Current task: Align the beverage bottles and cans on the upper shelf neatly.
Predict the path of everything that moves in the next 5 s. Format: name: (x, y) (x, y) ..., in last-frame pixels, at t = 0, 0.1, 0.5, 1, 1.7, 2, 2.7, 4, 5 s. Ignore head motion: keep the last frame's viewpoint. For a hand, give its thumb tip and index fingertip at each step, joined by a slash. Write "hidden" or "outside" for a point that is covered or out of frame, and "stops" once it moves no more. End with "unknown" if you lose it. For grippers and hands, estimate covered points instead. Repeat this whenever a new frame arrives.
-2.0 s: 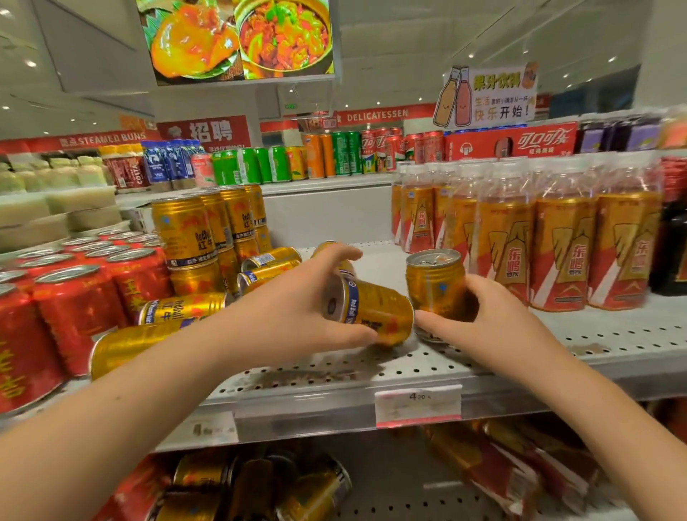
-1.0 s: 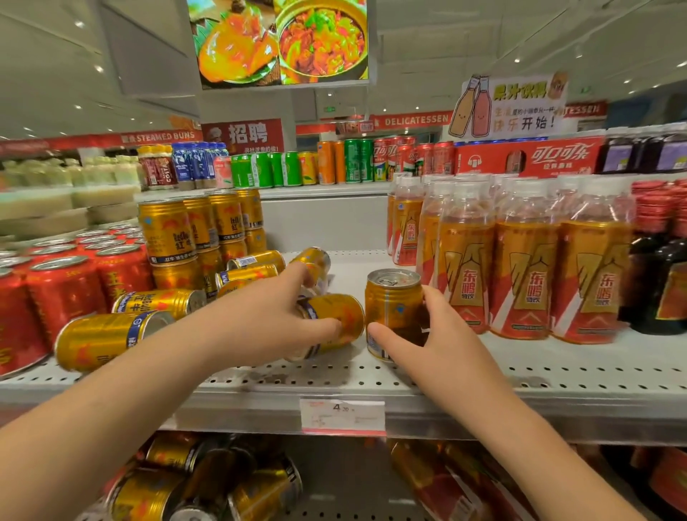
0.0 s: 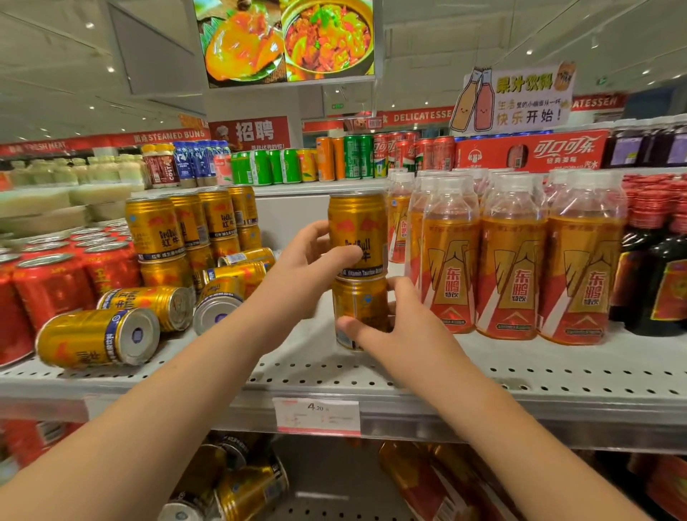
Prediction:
gold Red Bull can: (357, 235) (358, 233) (359, 231) (344, 231) (357, 234) stops
gold Red Bull can: (279, 279) (279, 279) (279, 279) (279, 279) (279, 279) (279, 279) (291, 296) (279, 314) (275, 319)
gold Red Bull can: (220, 306) (220, 306) (220, 306) (220, 306) (220, 306) (220, 306) (241, 316) (236, 225) (275, 240)
left hand: (362, 247)/(353, 224) (373, 257)/(356, 221) (362, 264)/(345, 241) (351, 262)/(337, 236) (353, 270)/(331, 235) (245, 306)/(243, 263) (249, 267)/(227, 281) (227, 226)/(211, 206) (270, 268)/(266, 232)
right hand: (338, 315)/(371, 283) (342, 311)/(369, 281) (351, 315)/(362, 282) (357, 314)/(368, 286) (363, 290)/(390, 263) (272, 341)/(268, 316) (271, 257)/(307, 250) (262, 332)/(291, 266) (246, 324)/(292, 296)

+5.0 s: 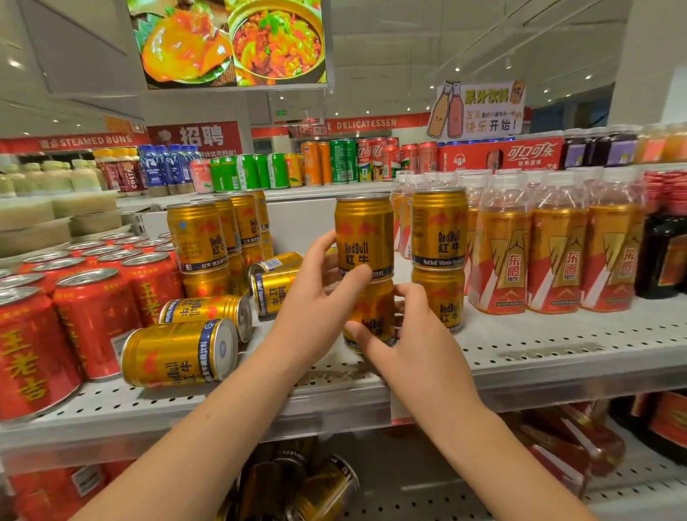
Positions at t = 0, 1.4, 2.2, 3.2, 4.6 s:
gold Red Bull can: (370, 315) (385, 298) stops
gold Red Bull can: (365, 237) (383, 230) stops
gold Red Bull can: (206, 315) (206, 315) (230, 317) (285, 319) (304, 315)
gold Red Bull can: (179, 352) (188, 353) (151, 340) (201, 281) (294, 240)
left hand: (370, 265)/(350, 230) (167, 396)/(182, 310) (155, 382)/(138, 327) (205, 260)/(158, 201) (303, 282)/(284, 236)
right hand: (345, 322)/(388, 291) (219, 292)/(235, 275) (192, 343)/(229, 306) (267, 314)/(295, 260) (289, 320)/(301, 277)

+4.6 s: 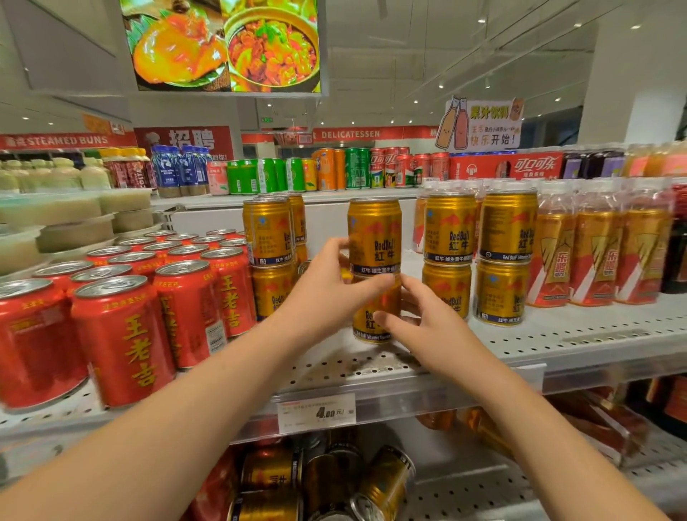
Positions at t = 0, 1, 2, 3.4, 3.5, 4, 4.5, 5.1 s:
gold Red Bull can: (377, 307) (407, 295) stops
gold Red Bull can: (375, 235) (408, 231) stops
gold Red Bull can: hidden (371, 284) (307, 299) (295, 305) (295, 305) (294, 305) (299, 307) (294, 312)
gold Red Bull can: (324, 266) (324, 266) (324, 266) (330, 270) (336, 272) (340, 290) (312, 236) (287, 240)
left hand: (396, 273)/(364, 232) (385, 250)/(382, 259) (323, 297)/(302, 277) (307, 300)/(285, 286) (305, 301)/(286, 288) (304, 301)/(286, 290) (307, 301)/(295, 284) (303, 301)/(280, 277)
right hand: (373, 310)/(380, 270) (499, 316)/(481, 316) (337, 287)/(328, 269) (313, 278)/(331, 264) (310, 249)/(328, 245) (307, 282)/(324, 286) (288, 256)/(328, 195) (261, 268)/(308, 202)

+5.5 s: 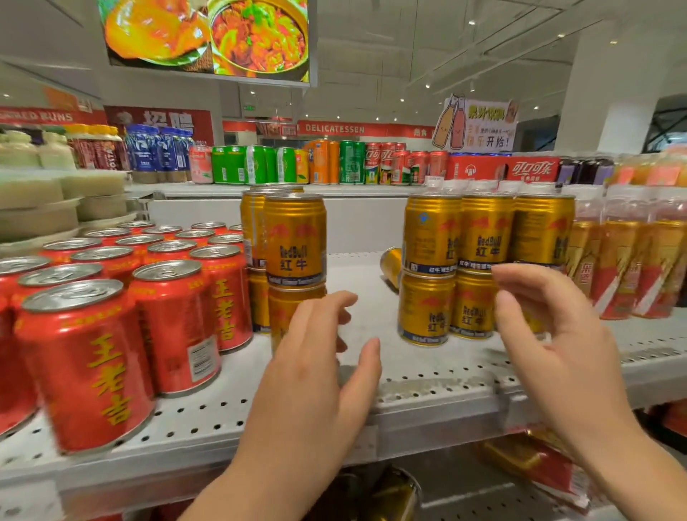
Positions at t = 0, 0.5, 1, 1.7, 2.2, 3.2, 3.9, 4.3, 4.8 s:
gold Red Bull can: (426, 308) (426, 308) (433, 310) (468, 321) stops
gold Red Bull can: (432, 234) (432, 234) (437, 235) (478, 240) stops
gold Red Bull can: (393, 267) hidden hidden (407, 267) (402, 270) (395, 301) (389, 282) (363, 283) (352, 277)
left hand: (375, 344)/(363, 298) (392, 249)/(393, 257) (387, 272)/(405, 289) (418, 260)/(398, 241) (412, 262)/(383, 254) (423, 302)/(378, 265) (408, 272)/(382, 233) (362, 272)/(374, 251) (435, 325)/(426, 294)
right hand: (499, 299)/(488, 274) (586, 279)/(577, 253) (577, 269)/(580, 238) (563, 269)/(565, 249) (579, 273)/(570, 250) (562, 282)/(572, 252) (569, 282)/(578, 254) (553, 280)/(558, 251) (571, 280)/(575, 250)

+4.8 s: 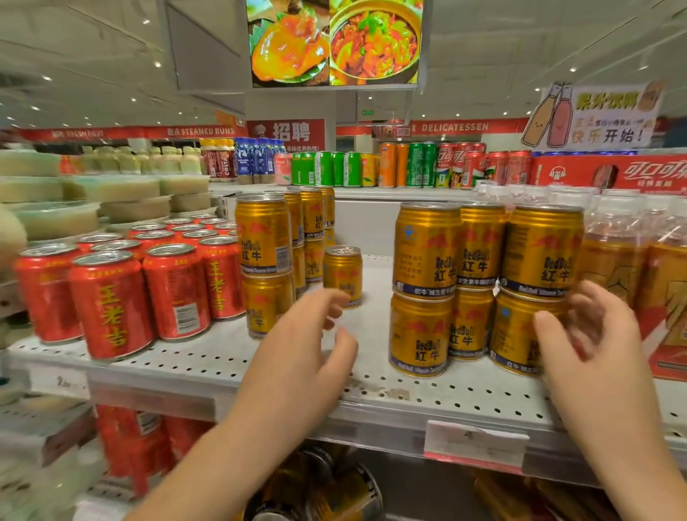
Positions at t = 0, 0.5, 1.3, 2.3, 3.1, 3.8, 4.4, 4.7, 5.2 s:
gold Red Bull can: (523, 333) (523, 333) (523, 333) (523, 333) (525, 332) (467, 310) (451, 304) stops
gold Red Bull can: (541, 250) (541, 250) (541, 250) (541, 250) (541, 251) (475, 239) (458, 235) (456, 241) (456, 241)
gold Red Bull can: (470, 322) (470, 322) (470, 322) (470, 322) (462, 321) (419, 307) (405, 302) stops
gold Red Bull can: (480, 245) (480, 245) (480, 245) (480, 245) (471, 244) (419, 237) (405, 235) stops
gold Red Bull can: (420, 335) (421, 332) (357, 305) (353, 303) (352, 293) stops
gold Red Bull can: (426, 250) (428, 249) (359, 237) (358, 235) stops
gold Red Bull can: (268, 304) (267, 305) (306, 299) (305, 296) stops
gold Red Bull can: (264, 234) (266, 235) (306, 233) (302, 231) (309, 231) stops
left hand: (351, 327)/(356, 297) (285, 301)/(266, 270) (317, 293)/(298, 262) (300, 257)/(283, 252) (488, 306)/(436, 297) (429, 294)/(409, 304) (415, 292)/(403, 306) (394, 305)/(388, 314) (360, 303)/(362, 308)
right hand: (544, 310)/(580, 276) (398, 351)/(452, 302) (331, 306)/(368, 280) (345, 283)/(369, 246) (523, 318)/(553, 277) (465, 300)/(483, 263) (448, 300)/(472, 260) (452, 317)/(473, 268) (453, 331)/(454, 304)

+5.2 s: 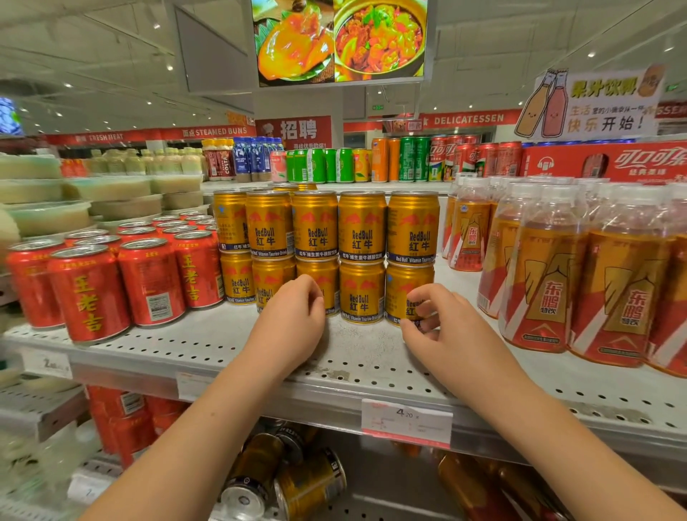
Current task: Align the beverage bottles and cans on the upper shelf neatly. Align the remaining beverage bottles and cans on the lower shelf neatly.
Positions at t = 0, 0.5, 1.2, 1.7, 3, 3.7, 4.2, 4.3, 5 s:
orange Dongpeng drink bottle: hidden hidden hidden outside (443, 501) (450, 484) stops
orange Dongpeng drink bottle: hidden hidden hidden (551, 515) (551, 515) (554, 516) (599, 497) (608, 495) (592, 482)
orange Dongpeng drink bottle: hidden hidden hidden outside (618, 503) outside outside outside outside
left hand: (320, 292)/(322, 298) (290, 294)/(293, 300) (282, 426)/(267, 377) outside (454, 477)/(408, 460) (557, 481)/(503, 494) (627, 503)/(562, 468) (638, 509)/(576, 462) (617, 505)/(566, 448)
right hand: (401, 317)/(404, 293) (401, 322)/(395, 315) (505, 492)/(478, 451) outside (604, 517)/(631, 494) (621, 516)/(621, 517) outside outside outside

